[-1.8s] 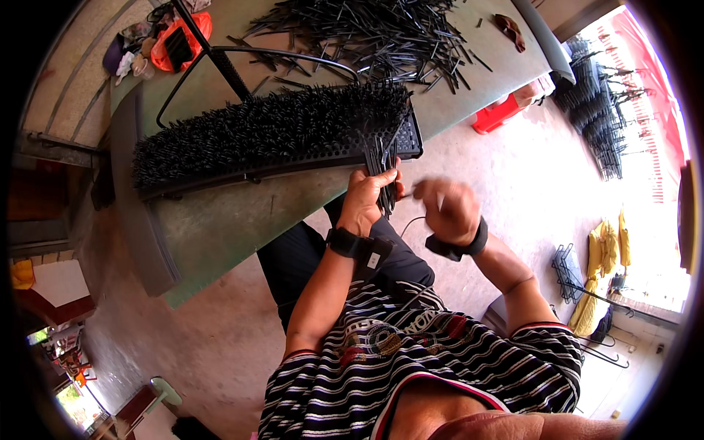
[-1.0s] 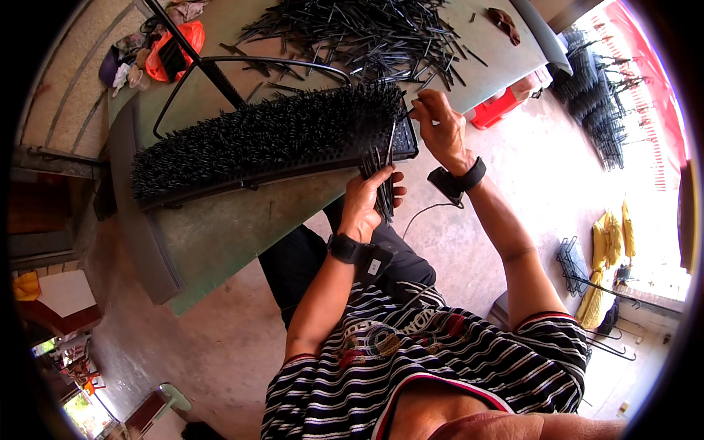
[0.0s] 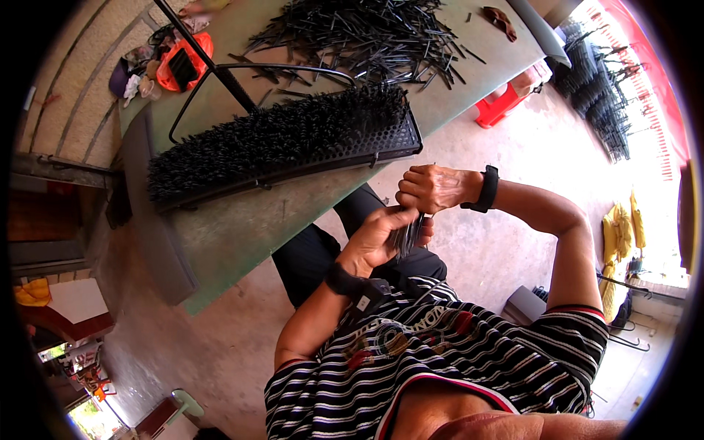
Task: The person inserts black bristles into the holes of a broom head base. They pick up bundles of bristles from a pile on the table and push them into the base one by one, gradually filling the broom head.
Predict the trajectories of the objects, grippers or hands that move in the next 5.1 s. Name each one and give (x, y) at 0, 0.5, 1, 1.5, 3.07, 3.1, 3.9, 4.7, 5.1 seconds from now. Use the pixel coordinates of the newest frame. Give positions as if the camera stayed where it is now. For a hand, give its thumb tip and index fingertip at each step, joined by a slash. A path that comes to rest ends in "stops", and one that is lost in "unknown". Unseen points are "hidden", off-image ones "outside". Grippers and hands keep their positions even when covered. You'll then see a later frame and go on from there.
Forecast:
bundle of black bristles: (409, 229) (354, 192) (315, 190) (331, 193) (342, 187) (342, 188) (346, 187) (340, 191) (339, 189)
left hand: (409, 207)/(425, 213) (351, 197)/(361, 184) (316, 172)/(316, 165) (345, 185)/(345, 180) (359, 179)/(357, 173) (359, 179)/(356, 174) (362, 179)/(361, 172) (352, 180)/(349, 173) (352, 179)/(348, 171)
right hand: (414, 203)/(411, 195) (354, 218)/(362, 225) (363, 181)/(354, 203) (391, 144)/(389, 148) (383, 113)/(388, 102) (383, 115)/(387, 104) (375, 142)/(377, 139) (366, 139)/(364, 134) (382, 203)/(361, 199)

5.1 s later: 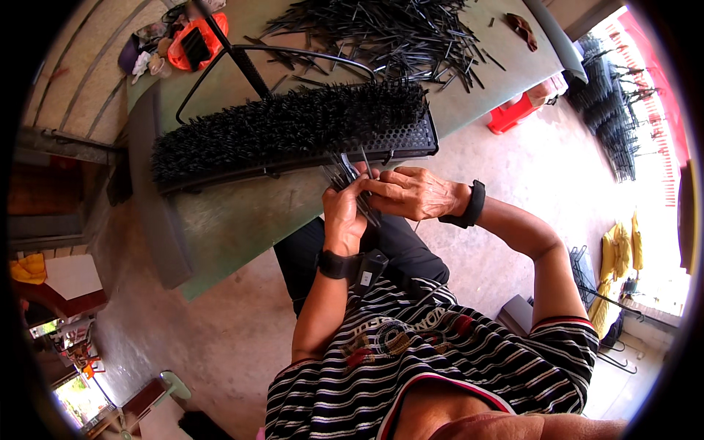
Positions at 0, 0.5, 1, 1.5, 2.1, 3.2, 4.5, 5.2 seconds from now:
left hand: (365, 174)/(361, 165) (361, 179)/(359, 170) (361, 179)/(356, 173) (366, 177)/(364, 171) (366, 181)/(364, 174) (375, 182)/(373, 172) (377, 180)/(373, 174) (380, 181)/(379, 175)
right hand: (393, 202)/(374, 196) (389, 131)/(391, 120) (376, 128)/(377, 119) (368, 162)/(372, 154) (384, 128)/(384, 123) (393, 125)/(392, 118) (384, 147)/(387, 141) (415, 111)/(420, 101)

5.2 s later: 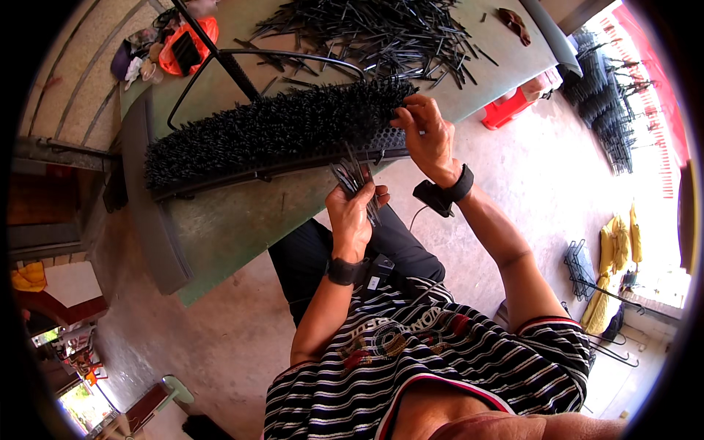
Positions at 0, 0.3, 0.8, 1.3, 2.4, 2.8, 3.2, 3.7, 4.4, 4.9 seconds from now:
bundle of black bristles: (355, 184) (355, 184) (362, 183) (361, 183) (371, 185) (367, 187) (358, 183) (363, 192) (376, 189) (367, 189)
single black bristle: hidden hidden hidden hidden hidden (388, 179) (393, 183) (415, 118) hidden hidden
left hand: (371, 182)/(370, 176) (371, 183)/(368, 176) (379, 183)/(375, 172) (376, 180)/(374, 177) (390, 180)/(389, 176) (381, 179)/(380, 173) (367, 174)/(365, 171) (377, 182)/(373, 181) (391, 183)/(385, 179) (379, 182)/(378, 177)
right hand: (404, 110)/(409, 100) (395, 114)/(396, 104) (382, 151)/(389, 154) (407, 110)/(412, 102) (386, 166)/(389, 171) (390, 156)/(391, 166) (402, 148)/(400, 159) (420, 108)/(432, 99) (391, 158)/(395, 159) (421, 105)/(427, 97)

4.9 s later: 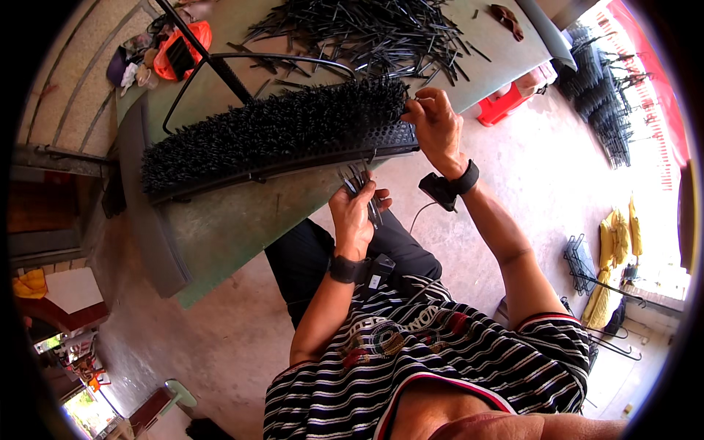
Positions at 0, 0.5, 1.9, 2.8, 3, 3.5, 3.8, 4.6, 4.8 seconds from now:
right hand: (413, 102)/(418, 94) (396, 175)/(383, 167) (378, 157)/(381, 154) (377, 128)/(380, 122) (378, 148)/(378, 148) (388, 115)/(388, 106) (373, 131)/(374, 124) (374, 131)/(374, 124) (369, 142)/(375, 137)

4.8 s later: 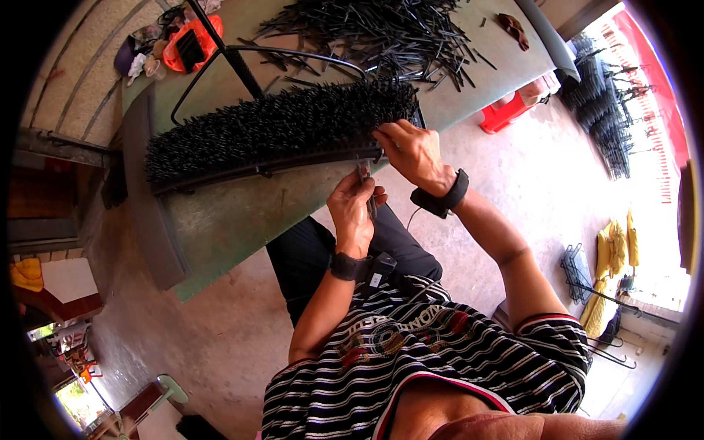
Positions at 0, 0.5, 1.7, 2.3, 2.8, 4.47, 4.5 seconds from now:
bundle of black bristles: (365, 183) (370, 183) (388, 185) hidden hidden hidden hidden
single black bristle: hidden hidden hidden (392, 173) (426, 111) hidden hidden
left hand: (371, 178)/(369, 170) (376, 180)/(377, 170) (391, 178)/(392, 170) (396, 172)/(394, 159) (407, 180)/(401, 166) (390, 147)/(390, 130) (393, 145)/(394, 128)
right hand: (377, 141)/(384, 137) (410, 115)/(412, 106) (436, 103)/(439, 96) (404, 153)/(406, 146) (439, 104)/(443, 97) (426, 70)/(426, 37) (427, 70)/(427, 40)

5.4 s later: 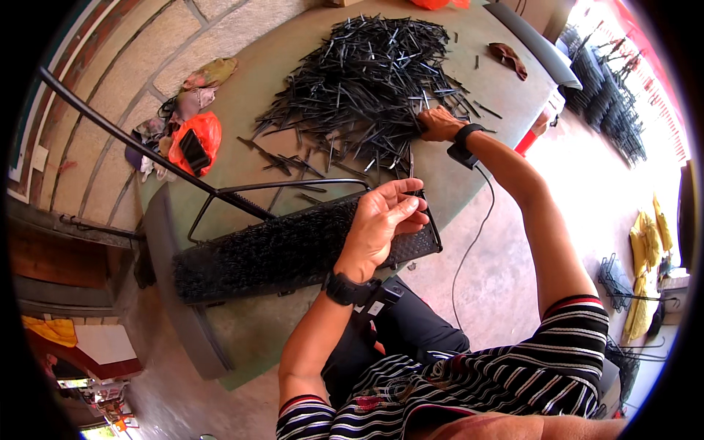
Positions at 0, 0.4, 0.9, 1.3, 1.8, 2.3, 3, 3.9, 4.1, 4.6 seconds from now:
thick bundle of black bristles: hidden (408, 111) (357, 117) (340, 121) (315, 124) (344, 108) (326, 104) (279, 311) (275, 312) (283, 314)
left hand: (416, 200)/(421, 187) (428, 164)/(428, 157) (365, 86)/(387, 97) (327, 100)/(332, 106) (297, 103)/(301, 107) (355, 89)/(378, 97) (354, 94)/(346, 95) (306, 312)/(298, 302) (297, 309)/(285, 301) (296, 308)/(282, 302)
right hand: (425, 137)/(424, 125) (428, 117)/(427, 111) (393, 113)/(394, 109) (378, 107)/(371, 97) (400, 108)/(403, 107) (373, 115)/(382, 118) (365, 97)/(356, 113) (291, 352)/(281, 286) (273, 344)/(262, 296) (276, 324)/(272, 304)

